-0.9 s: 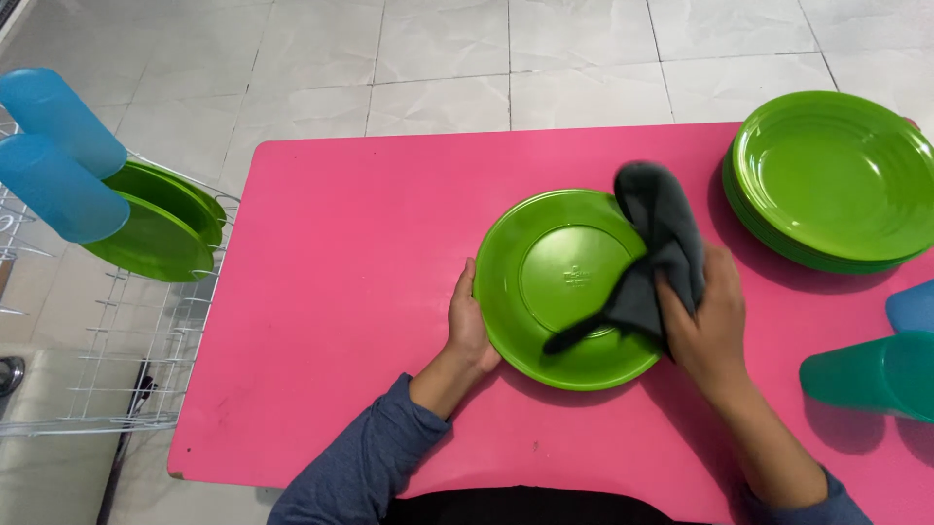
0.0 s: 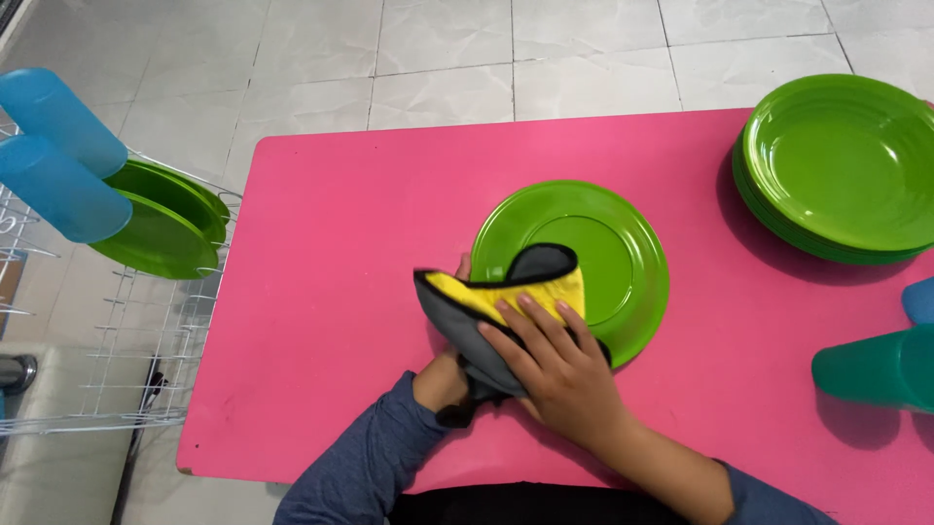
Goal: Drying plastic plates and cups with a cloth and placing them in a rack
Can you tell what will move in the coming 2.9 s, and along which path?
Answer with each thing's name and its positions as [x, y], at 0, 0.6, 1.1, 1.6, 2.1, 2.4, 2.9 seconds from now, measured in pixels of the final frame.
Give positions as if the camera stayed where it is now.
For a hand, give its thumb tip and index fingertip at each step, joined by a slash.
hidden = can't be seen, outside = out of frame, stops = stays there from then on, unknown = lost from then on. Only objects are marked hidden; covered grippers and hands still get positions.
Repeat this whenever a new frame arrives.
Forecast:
gray and yellow cloth: [499, 321] [620, 275] [519, 328] [609, 272] [539, 308] [629, 264] [519, 316]
right hand: [506, 375]/[483, 325] [624, 300]/[639, 250] [527, 389]/[512, 335] [609, 296]/[619, 251] [543, 362]/[538, 310] [630, 285]/[645, 245] [527, 360]/[514, 335]

